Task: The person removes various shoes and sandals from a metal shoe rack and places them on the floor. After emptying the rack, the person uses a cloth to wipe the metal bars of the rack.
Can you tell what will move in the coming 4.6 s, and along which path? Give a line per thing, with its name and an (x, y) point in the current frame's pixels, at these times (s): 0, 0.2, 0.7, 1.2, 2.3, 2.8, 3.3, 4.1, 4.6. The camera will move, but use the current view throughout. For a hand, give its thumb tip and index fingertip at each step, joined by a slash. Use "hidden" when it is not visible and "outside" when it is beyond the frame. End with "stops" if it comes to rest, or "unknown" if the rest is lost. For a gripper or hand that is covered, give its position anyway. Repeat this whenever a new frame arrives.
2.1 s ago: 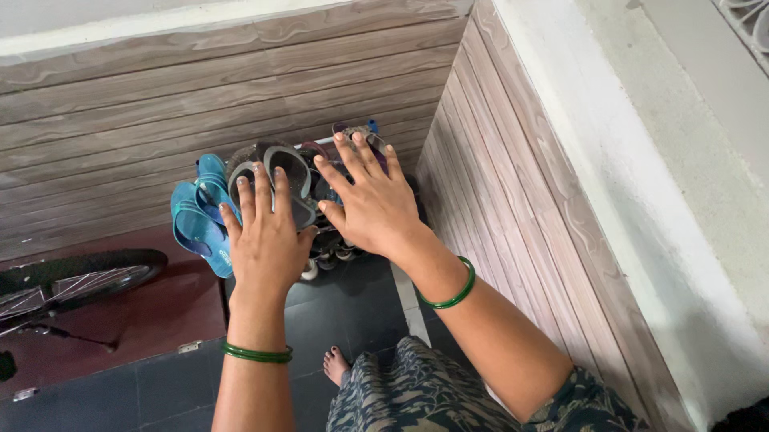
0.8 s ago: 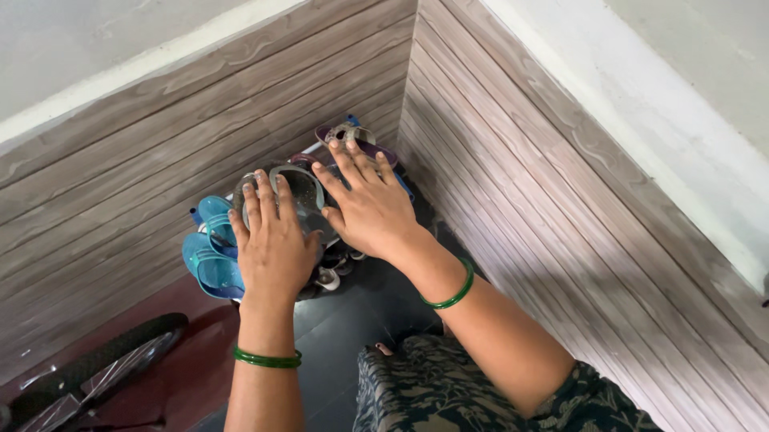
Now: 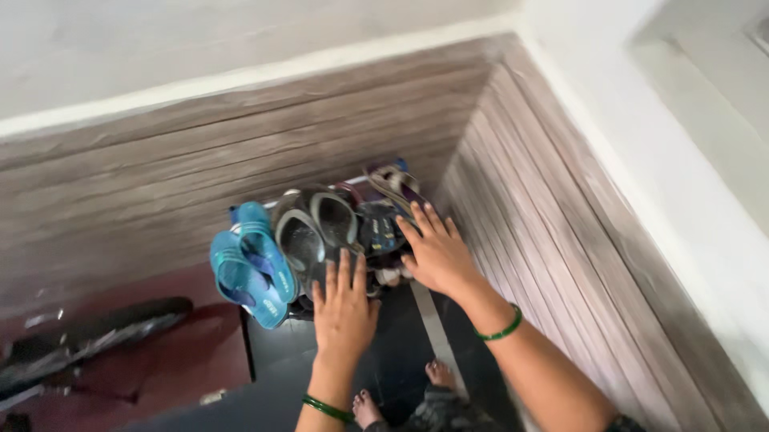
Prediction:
grey flip-flop: (303, 244) (303, 244) (297, 251) (284, 266) (298, 394) (310, 406) stops
grey flip-flop: (338, 228) (338, 228) (333, 226) (314, 234) (303, 375) (322, 387) stops
blue flip-flop: (244, 281) (244, 281) (244, 281) (244, 281) (244, 281) (244, 281) (244, 281) (269, 353) outside
blue flip-flop: (263, 248) (263, 248) (263, 248) (263, 248) (263, 248) (263, 248) (263, 248) (282, 288) (269, 381)
left hand: (377, 303)/(358, 253) (352, 307)/(328, 271) (320, 276)/(299, 258) (310, 290)/(290, 270) (310, 404)/(290, 400) (301, 397)/(281, 389) (316, 347)/(300, 347) (289, 356)/(282, 346) outside/(277, 423)
right hand: (405, 258)/(402, 216) (363, 270)/(360, 239) (314, 265)/(309, 241) (309, 277)/(302, 250) (311, 386)/(300, 378) (307, 385)/(292, 370) (331, 361)/(319, 358) (316, 333)/(310, 340) (302, 395)/(293, 398)

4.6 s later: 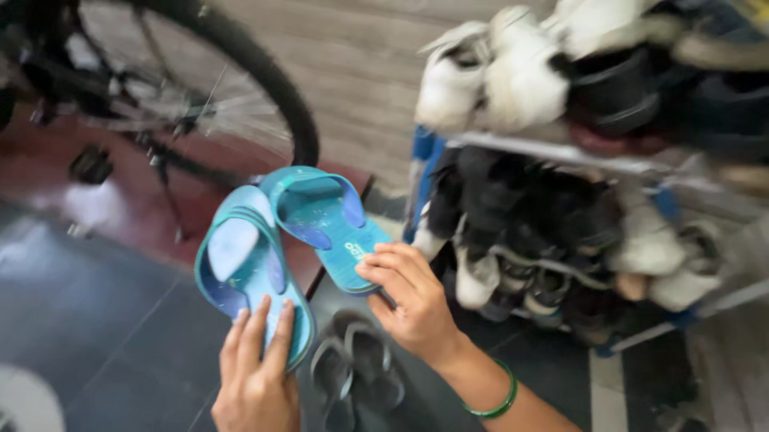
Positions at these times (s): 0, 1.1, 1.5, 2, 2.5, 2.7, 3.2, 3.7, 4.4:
blue flip-flop: (252, 274) (315, 337) stops
blue flip-flop: (330, 228) (283, 330) stops
black and blue child's sandal: outside outside outside outside outside outside outside (401, 121) (301, 347)
black and blue child's sandal: (686, 11) (686, 11) (686, 11) (686, 11) (686, 11) (677, 26) outside outside (341, 319)
left hand: (278, 365)/(287, 300) (387, 324)/(378, 286) (717, 193)/outside outside outside outside (670, 46)/outside (435, 201)/(368, 153) (314, 367)/(302, 362)
right hand: (372, 290)/(362, 265) (408, 299)/(397, 275) (756, 203)/outside outside outside outside outside (694, 38)/outside (351, 359)/(345, 348)

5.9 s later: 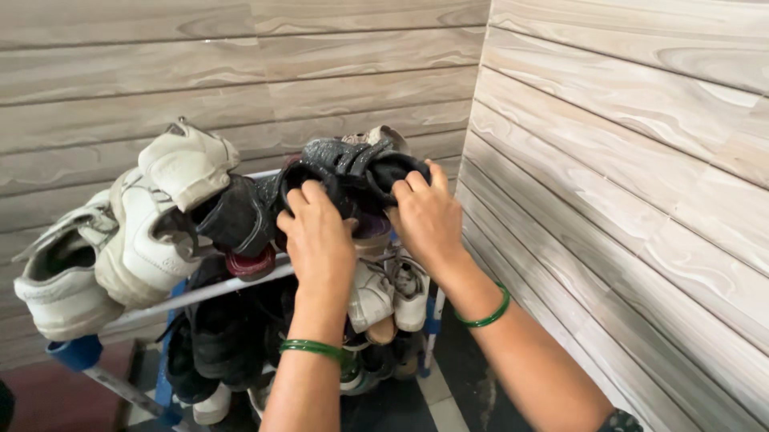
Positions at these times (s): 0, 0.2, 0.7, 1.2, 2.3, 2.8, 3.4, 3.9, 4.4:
speckled black shoe: (310, 186) (312, 194) (81, 251) outside outside outside stops
speckled black shoe: (367, 166) (381, 168) (284, 145) outside outside outside stops
small black shoe: (237, 216) (237, 216) (237, 216) (237, 216) (237, 216) (237, 216) (237, 216) (212, 215) (194, 188)
small white shoe: (189, 162) (189, 162) (189, 162) (189, 162) (189, 162) (189, 162) (189, 162) (149, 143) (177, 126)
left hand: (351, 227)/(317, 196) (352, 239)/(319, 205) (227, 362)/(151, 329) outside outside outside (102, 326)/(56, 288) (206, 212)/(167, 182) (235, 229)/(215, 181)
right hand: (394, 207)/(397, 193) (403, 202)/(410, 187) (346, 213)/(374, 203) outside outside outside (93, 309)/(46, 276) (178, 172)/(176, 96) (193, 149)/(195, 104)

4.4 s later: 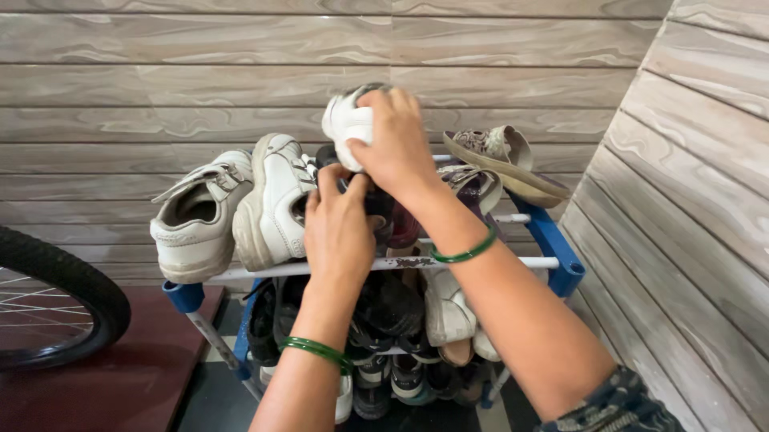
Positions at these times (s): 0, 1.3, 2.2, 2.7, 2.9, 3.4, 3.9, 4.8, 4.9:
small black shoe: (348, 180) outside outside outside outside outside outside outside hidden
small white shoe: (354, 122) outside outside stops
white velcro sneaker: (201, 218) (201, 218) (201, 218) (201, 218) (201, 218) (209, 185) (34, 363) outside outside
white velcro sneaker: (274, 202) (274, 202) (274, 202) (274, 202) (274, 202) (269, 196) (215, 276) outside outside
left hand: (374, 224)/(368, 175) outside outside (251, 365)/(215, 324) (243, 267)/(219, 203) (196, 231)/(188, 214) outside outside outside
right hand: (350, 142)/(362, 99) outside outside (257, 331)/(262, 282) (262, 252)/(306, 187) (269, 231)/(279, 204) (246, 313)/(261, 325) outside outside

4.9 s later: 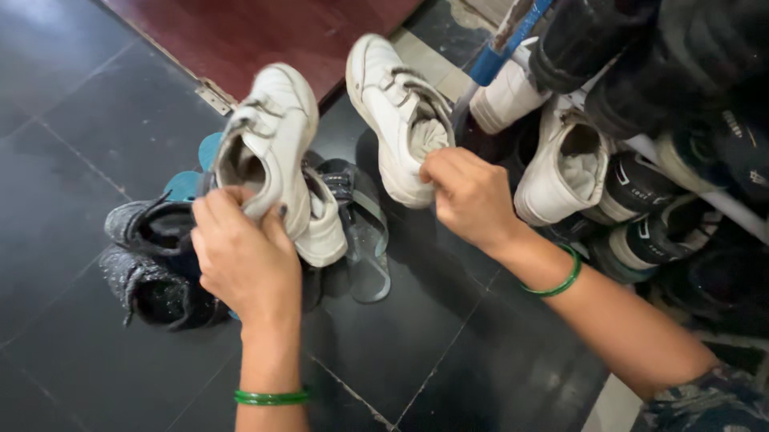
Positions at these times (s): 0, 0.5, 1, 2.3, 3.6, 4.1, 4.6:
small white shoe: (320, 222) (320, 222) (325, 153) (327, 141) stops
white velcro sneaker: (267, 144) (265, 127) (236, 156) hidden hidden hidden (262, 178)
white velcro sneaker: (396, 118) (384, 129) (380, 141) stops
purple and beige sandal: hidden hidden hidden hidden hidden outside (178, 121)
left hand: (278, 210)/(247, 199) (276, 199)/(240, 187) (263, 225)/(229, 221) unknown
right hand: (443, 180)/(431, 178) (380, 195)/(371, 175) (363, 200)/(365, 172) unknown

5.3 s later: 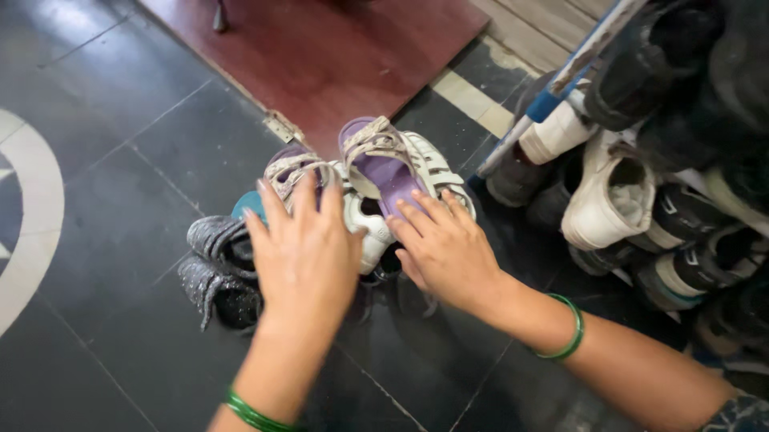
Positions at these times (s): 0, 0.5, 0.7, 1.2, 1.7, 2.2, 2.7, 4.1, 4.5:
purple and beige sandal: (384, 170) (393, 204) stops
maroon sandal: outside outside outside outside outside outside hidden (317, 241) (437, 245)
maroon sandal: outside outside outside outside outside outside hidden (424, 212) (514, 206)
left hand: (359, 236)/(326, 183) (658, 340)/(691, 205) unknown
right hand: (402, 255)/(394, 216) (758, 402)/outside outside unknown

